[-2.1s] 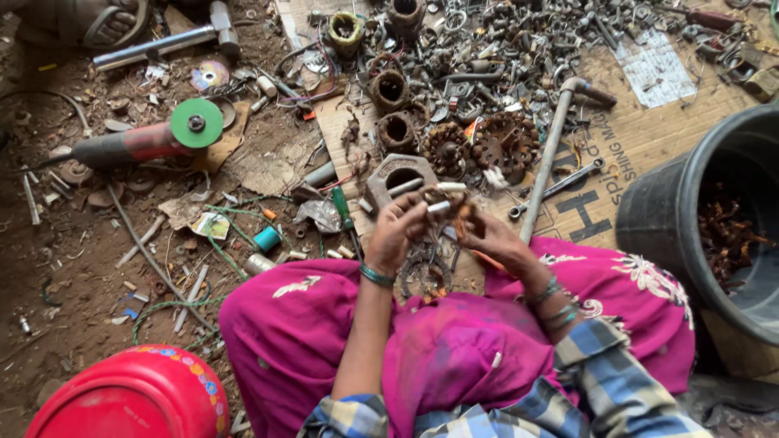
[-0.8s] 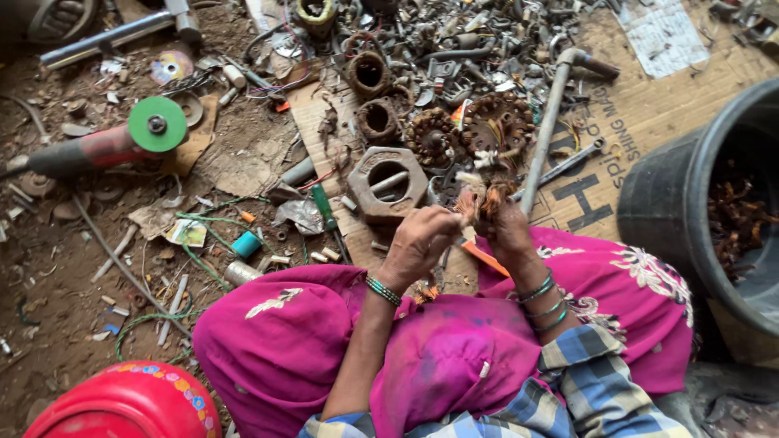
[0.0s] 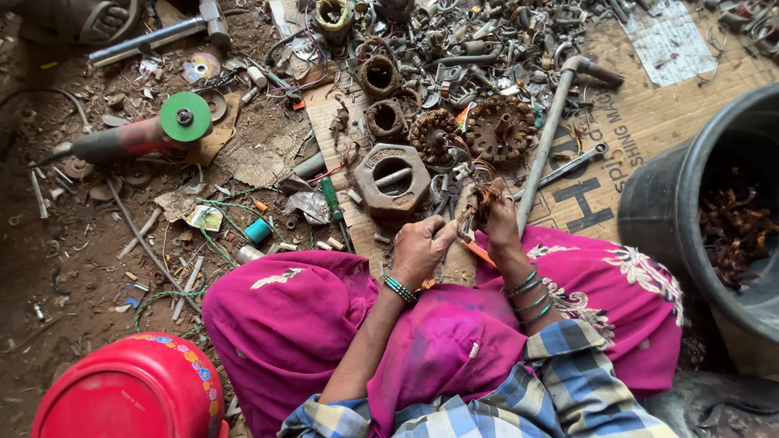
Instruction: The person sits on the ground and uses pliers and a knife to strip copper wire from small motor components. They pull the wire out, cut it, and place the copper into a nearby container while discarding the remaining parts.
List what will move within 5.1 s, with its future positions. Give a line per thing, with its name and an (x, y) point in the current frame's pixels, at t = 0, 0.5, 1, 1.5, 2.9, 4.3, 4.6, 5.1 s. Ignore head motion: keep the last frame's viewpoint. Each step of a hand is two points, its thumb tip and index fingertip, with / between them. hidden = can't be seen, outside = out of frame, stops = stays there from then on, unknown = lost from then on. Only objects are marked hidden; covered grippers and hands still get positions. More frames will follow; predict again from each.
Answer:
copper wire bundle with white sleeves and leads: (484, 201) (463, 218) (444, 223) (447, 228) (471, 213) (474, 212) (469, 217) (468, 215)
left hand: (453, 223)/(445, 233) (414, 209)/(403, 219) (386, 204)/(381, 230) (390, 205)/(400, 221) (424, 235)/(433, 225) (400, 223)/(397, 208) (417, 234)/(415, 231) (358, 214)/(375, 211)
right hand: (489, 191)/(478, 205) (465, 215)/(460, 216) (448, 216)/(436, 227) (461, 219)/(446, 196) (486, 189)/(475, 193) (489, 193)/(477, 195) (480, 196)/(468, 197) (475, 194)/(468, 198)

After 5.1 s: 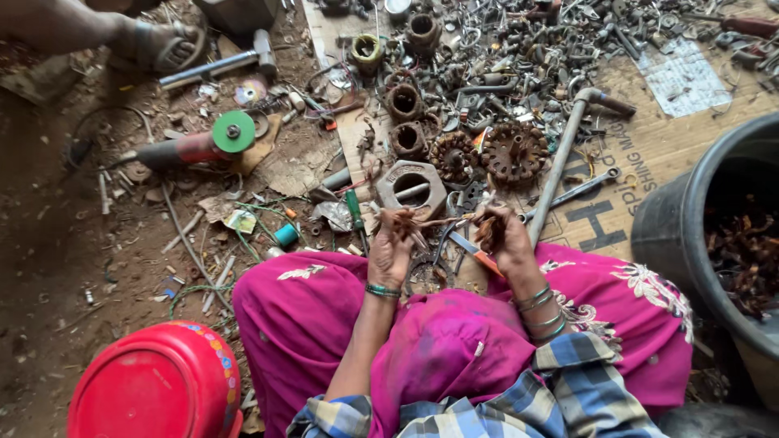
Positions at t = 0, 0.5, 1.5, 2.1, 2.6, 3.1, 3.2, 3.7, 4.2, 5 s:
copper wire bundle with white sleeves and leads: (487, 227) (517, 223) (444, 287) (510, 195) (459, 204) (451, 198) (467, 192) hidden hidden hidden
small dark copper wire clump: (399, 223) (414, 228) (369, 195) (390, 163) (407, 146) (400, 130) (407, 130) (438, 147) (442, 145) (438, 155)
left hand: (384, 218)/(399, 217) (419, 208)/(420, 223) (371, 196)/(367, 190) (392, 171)/(399, 170) (417, 150)/(419, 152) (398, 130)/(395, 121) (411, 134)/(411, 132) (439, 151)/(441, 144) (445, 155)/(449, 143) (441, 140)/(442, 134)
right hand: (495, 209)/(488, 213) (530, 203)/(519, 211) (444, 283)/(439, 281) (518, 191)/(515, 195) (497, 195)/(488, 176) (459, 163)/(452, 161) (477, 146)/(479, 152) (459, 138)/(458, 129) (449, 146)/(450, 129) (456, 160)/(445, 176)

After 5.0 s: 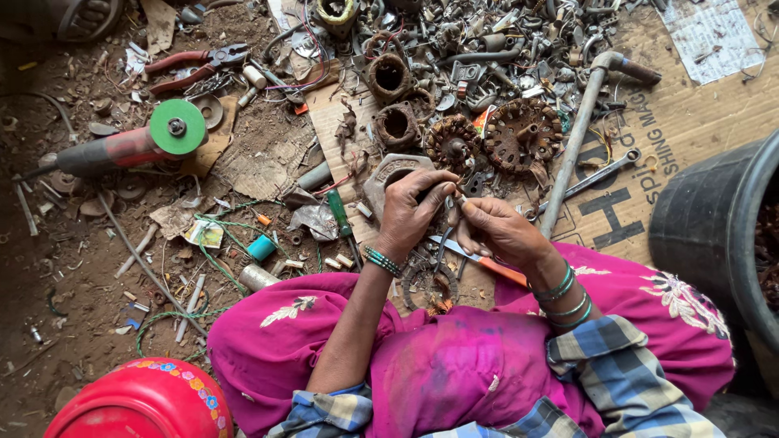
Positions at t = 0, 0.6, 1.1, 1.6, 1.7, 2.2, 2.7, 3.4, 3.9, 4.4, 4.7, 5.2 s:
small dark copper wire clump: (448, 201) (449, 200) (465, 203) (466, 217) (462, 217) (463, 217) (463, 220) (452, 207) (441, 197) (461, 194) (463, 200) (400, 152)
left hand: (452, 186)/(454, 177) (446, 180)/(445, 177) (458, 192)/(467, 190) (464, 208)/(467, 206) (458, 203)/(463, 204) (458, 196)/(470, 206) (460, 204)/(463, 206) (448, 209)/(449, 203) (426, 200)/(431, 195) (455, 205)/(460, 192) (447, 207)/(466, 193) (396, 159)/(399, 151)
right hand: (469, 203)/(456, 223) (457, 210)/(464, 198) (476, 187)/(478, 178) (480, 182)/(472, 194) (485, 180)/(472, 190) (472, 187)/(468, 182) (470, 195)/(468, 179) (475, 197)/(474, 207) (526, 167)/(523, 176) (482, 190)/(480, 191) (483, 199)/(480, 210) (491, 192)/(490, 174)

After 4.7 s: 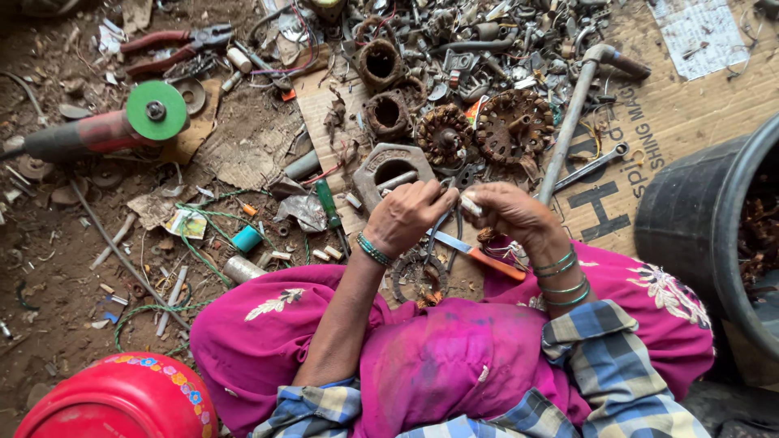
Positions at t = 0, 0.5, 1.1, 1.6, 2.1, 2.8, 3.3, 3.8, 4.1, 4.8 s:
small dark copper wire clump: (450, 195) (386, 146) (395, 162) (411, 168) (421, 165) (431, 164) (407, 159) (426, 159) (429, 157) (409, 159)
left hand: (434, 202)/(453, 188) (382, 154)/(386, 146) (391, 161)/(402, 155) (411, 169)/(421, 167) (418, 173)/(427, 172) (412, 173)/(419, 169) (411, 165)/(418, 161) (423, 173)/(432, 170) (417, 172)/(425, 165) (409, 160)/(413, 159)
right hand: (471, 194)/(467, 205) (478, 186)/(477, 169) (430, 209)/(415, 215) (446, 194)/(434, 200) (453, 191)/(440, 193) (455, 206)/(460, 219) (437, 198)/(444, 171) (451, 189)/(443, 192) (461, 185)/(454, 186) (471, 175)/(467, 181)

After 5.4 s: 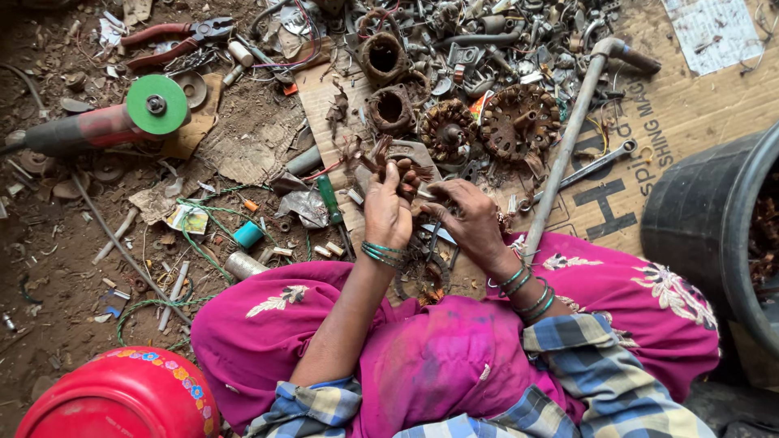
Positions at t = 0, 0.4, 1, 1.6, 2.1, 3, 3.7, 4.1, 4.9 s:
copper wire bundle with white sleeves and leads: (504, 221) (504, 221) (504, 221) (504, 221) (504, 221) (504, 221) (504, 221) (504, 221) (490, 186)
small dark copper wire clump: (392, 168) (394, 162) (434, 158) (362, 149) (391, 157) (453, 191) hidden hidden hidden
left hand: (387, 164)/(397, 161) (395, 164)/(402, 158) (427, 172)/(443, 171) (357, 146)/(365, 140) (388, 153)/(403, 152) (441, 204)/(444, 180) (412, 161)/(417, 154) (430, 181)/(434, 175) (457, 188)/(465, 172)
right hand: (427, 202)/(431, 185) (436, 197)/(428, 200) (442, 215)/(454, 240) (458, 192)/(458, 201) (446, 186)/(442, 179) (444, 191)/(429, 195) (678, 180)/(682, 179) (543, 216)/(554, 181) (516, 180)/(508, 169)

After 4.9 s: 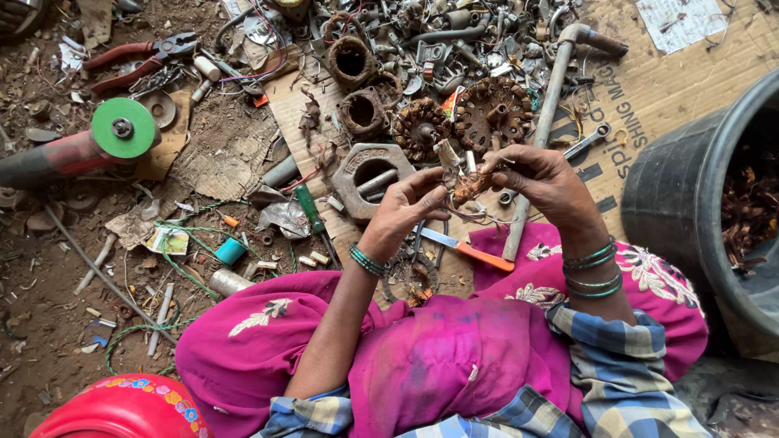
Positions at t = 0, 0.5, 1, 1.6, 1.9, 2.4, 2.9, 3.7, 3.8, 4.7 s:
copper wire bundle with white sleeves and leads: (470, 185) (463, 188) (478, 184) (431, 170) (429, 175) (410, 168) (377, 168) (374, 166) (369, 164) (420, 180)
left hand: (439, 189)/(447, 172) (445, 215)/(449, 170) (457, 219)/(449, 164) (417, 174)/(431, 164) (412, 167)/(433, 171) (400, 160)/(410, 161) (349, 155)/(363, 155) (368, 150)/(375, 146) (352, 149)/(360, 145) (412, 165)/(425, 170)
right hand: (496, 177)/(487, 166) (490, 173)/(482, 165) (498, 157)/(492, 160) (487, 170)/(465, 174) (480, 176)/(475, 182) (470, 180)/(471, 191) (404, 223)/(416, 224) (426, 221)/(428, 219) (421, 228)/(425, 225) (494, 154)/(477, 161)

